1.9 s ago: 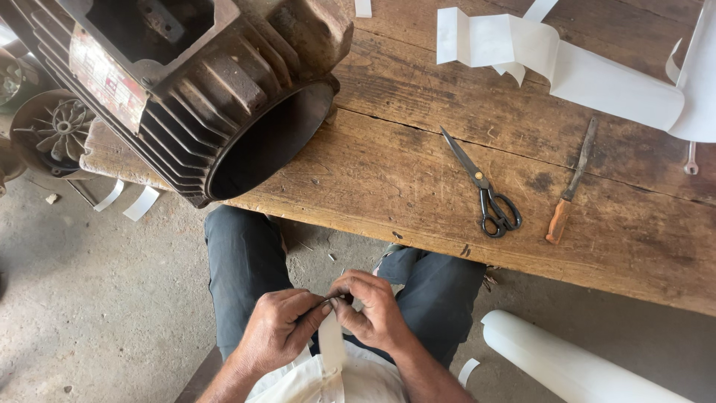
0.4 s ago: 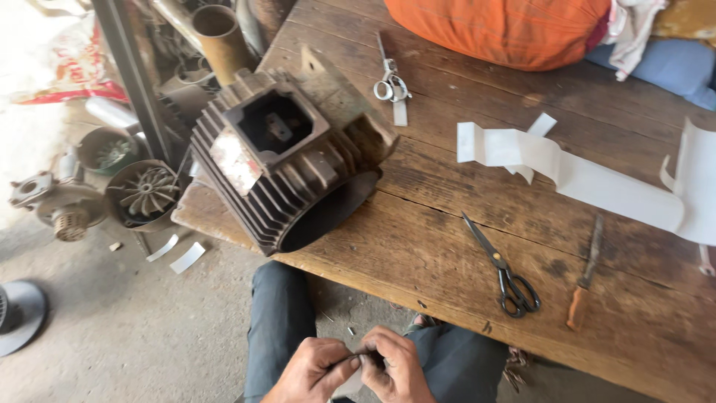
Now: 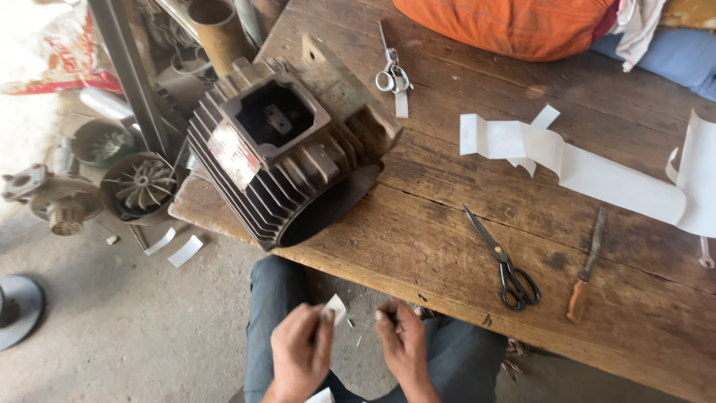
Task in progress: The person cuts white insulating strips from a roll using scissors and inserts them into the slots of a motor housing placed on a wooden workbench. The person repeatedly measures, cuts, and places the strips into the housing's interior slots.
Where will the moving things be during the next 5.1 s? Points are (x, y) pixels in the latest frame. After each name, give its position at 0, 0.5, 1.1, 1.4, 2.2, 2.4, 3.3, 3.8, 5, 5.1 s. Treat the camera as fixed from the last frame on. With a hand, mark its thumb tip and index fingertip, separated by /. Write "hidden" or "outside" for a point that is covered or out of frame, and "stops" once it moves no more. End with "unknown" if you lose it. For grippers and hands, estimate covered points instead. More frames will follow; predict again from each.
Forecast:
finned metal motor housing: (286, 150) (286, 150) (286, 150) (286, 150) (290, 136) (292, 133) (299, 133) (298, 133) (285, 140) (285, 133)
short white insulating strip: (333, 310) (344, 323) (320, 323) (330, 261) hidden hidden hidden hidden hidden hidden
left hand: (335, 316)/(330, 323) (336, 325)/(338, 315) (305, 310)/(308, 311) (255, 227)/(248, 213) (270, 113)/(268, 95) (270, 115)/(267, 97) (273, 113)/(270, 97) (271, 115)/(269, 99) (311, 141)/(275, 117) (333, 148)/(289, 115)
right hand: (373, 315)/(372, 311) (350, 322)/(348, 316) (317, 342)/(323, 305) (322, 276)/(329, 253) (318, 189)/(320, 185) (312, 191)/(314, 187) (312, 190)/(319, 175) (318, 193)/(321, 176) (318, 153)/(311, 135) (330, 128)/(312, 105)

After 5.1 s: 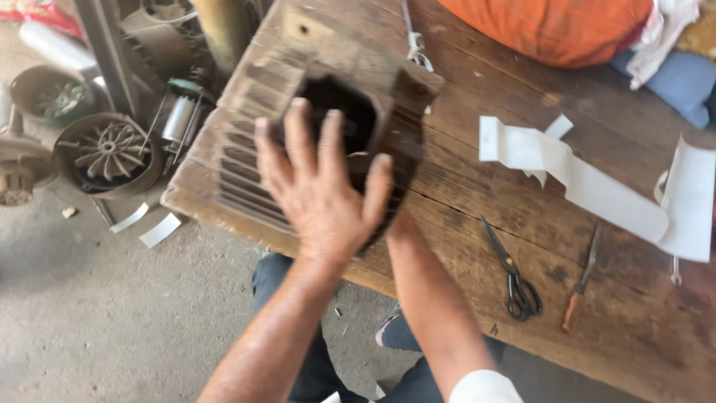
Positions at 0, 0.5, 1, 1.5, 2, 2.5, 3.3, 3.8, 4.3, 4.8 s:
finned metal motor housing: (321, 140) (327, 144) (326, 145) (331, 146) (339, 146) (317, 153) (327, 164) stops
left hand: (378, 163)/(330, 119) (252, 236)/(253, 225) (259, 186)/(256, 173) (265, 172)/(262, 167) (266, 165)/(266, 152) (217, 140)/(226, 132) (284, 304)/(260, 274) (267, 328)/(260, 323) unknown
right hand: (376, 140)/(352, 108) (375, 92)/(357, 76) (358, 101)/(343, 87) (362, 113)/(349, 99) (371, 139)/(361, 126) (357, 175)/(351, 163) (374, 236)/(374, 226) (533, 213)/(542, 210) (540, 193)/(546, 190) (533, 192)/(552, 183)

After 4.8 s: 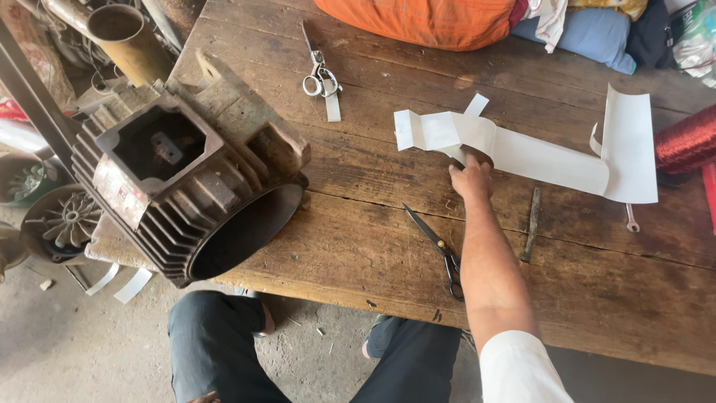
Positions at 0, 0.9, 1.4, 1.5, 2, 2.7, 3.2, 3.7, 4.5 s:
short white insulating strip: (455, 153) (259, 378) outside outside outside outside outside outside outside
left hand: (220, 375)/(215, 374) (223, 386)/(210, 361) (161, 395)/(163, 365) (157, 401)/(162, 372) outside/(176, 395) outside outside (246, 382)/(252, 379) (237, 376)/(247, 379)
right hand: (450, 167)/(468, 154) (268, 380)/(266, 381) (175, 391)/(174, 374) (171, 378)/(171, 369) (168, 401)/(167, 398) outside outside/(230, 398) (242, 377)/(247, 372) (256, 364)/(264, 377)

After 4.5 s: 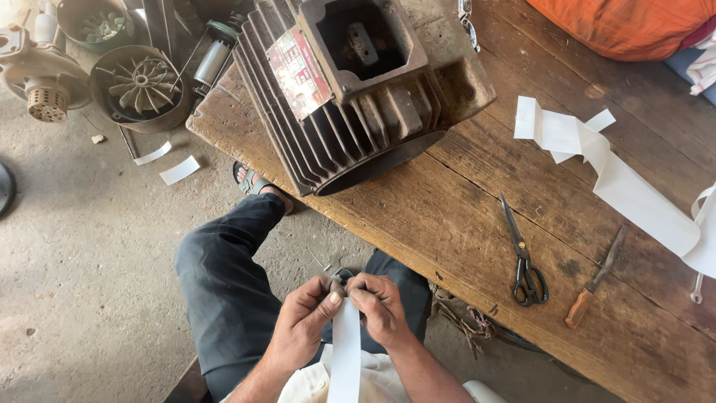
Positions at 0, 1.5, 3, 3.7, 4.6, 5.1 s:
black-handled scissors: (522, 251) (520, 265) (319, 312) (317, 312) (327, 267) (318, 228)
short white insulating strip: (346, 349) (278, 286) (255, 296) (257, 297) (258, 302) (248, 283)
left hand: (338, 295)/(342, 301) (279, 270)/(282, 279) (261, 274)/(268, 278) (262, 276)/(267, 282) (266, 286)/(271, 290) (239, 319)/(225, 311)
right hand: (355, 291)/(357, 305) (510, 308)/(529, 288) (335, 370)/(344, 347) (331, 371)/(348, 349) (319, 339)/(331, 320) (276, 292)/(282, 276)

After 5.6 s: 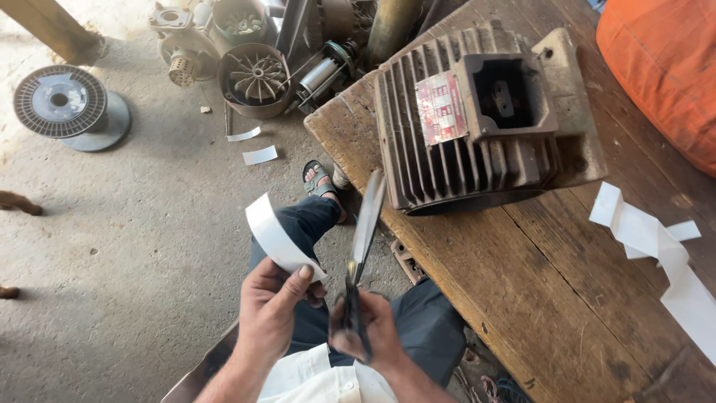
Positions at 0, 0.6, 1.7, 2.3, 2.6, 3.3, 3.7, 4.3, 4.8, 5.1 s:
black-handled scissors: (355, 272) (325, 326) (326, 325) (336, 318) (373, 319) (557, 297) stops
short white insulating strip: (276, 240) (273, 238) (271, 242) (283, 244) (286, 247) (364, 281) (367, 353) (352, 333) (357, 358) (359, 361)
left hand: (306, 270)/(312, 264) (290, 262)/(296, 255) (290, 266)/(297, 261) (299, 266)/(305, 262) (298, 271)/(305, 268) (344, 303)/(342, 301) (359, 327)/(374, 320) (351, 303)/(357, 295) (344, 316)/(349, 312) (354, 325)/(354, 307)
right hand: (336, 339)/(335, 309) (346, 387)/(352, 369) (339, 391)/(358, 368) (343, 387)/(362, 368) (377, 380)/(378, 361) (534, 333)/(559, 320) (404, 305)/(400, 286) (364, 308)/(359, 295) (362, 316)/(360, 305) (364, 317)/(365, 306)

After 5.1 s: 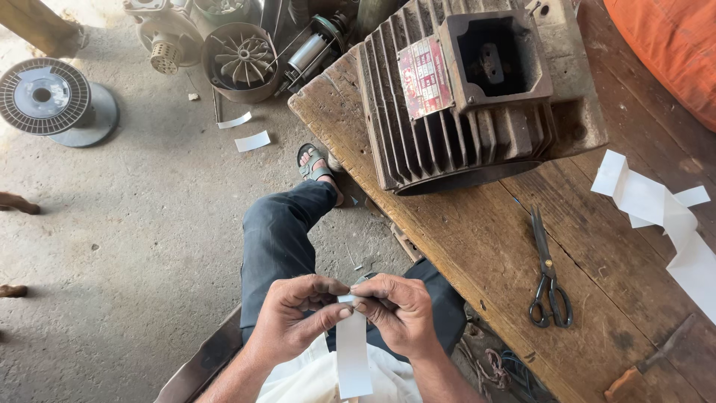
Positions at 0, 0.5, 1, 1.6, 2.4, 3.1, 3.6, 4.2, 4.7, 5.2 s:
short white insulating strip: (352, 348) (358, 345) (353, 339) (322, 293) (318, 321) (348, 302) (332, 289) (328, 336) (338, 337) (340, 338)
left hand: (345, 313)/(345, 295) (347, 306)/(346, 298) (352, 305)/(345, 304) (311, 273)/(308, 272) (330, 343)/(330, 319) (345, 302)/(335, 304) (322, 337)/(326, 313) (321, 293)/(327, 288) (335, 304)/(334, 285) (337, 306)/(331, 300)
right hand: (355, 304)/(355, 293) (354, 298)/(357, 292) (359, 298)/(355, 293) (366, 268)/(366, 262) (340, 329)/(333, 316) (354, 291)/(358, 288) (343, 271)/(340, 249) (340, 297)/(334, 280) (344, 295)/(343, 286) (344, 301)/(345, 298)

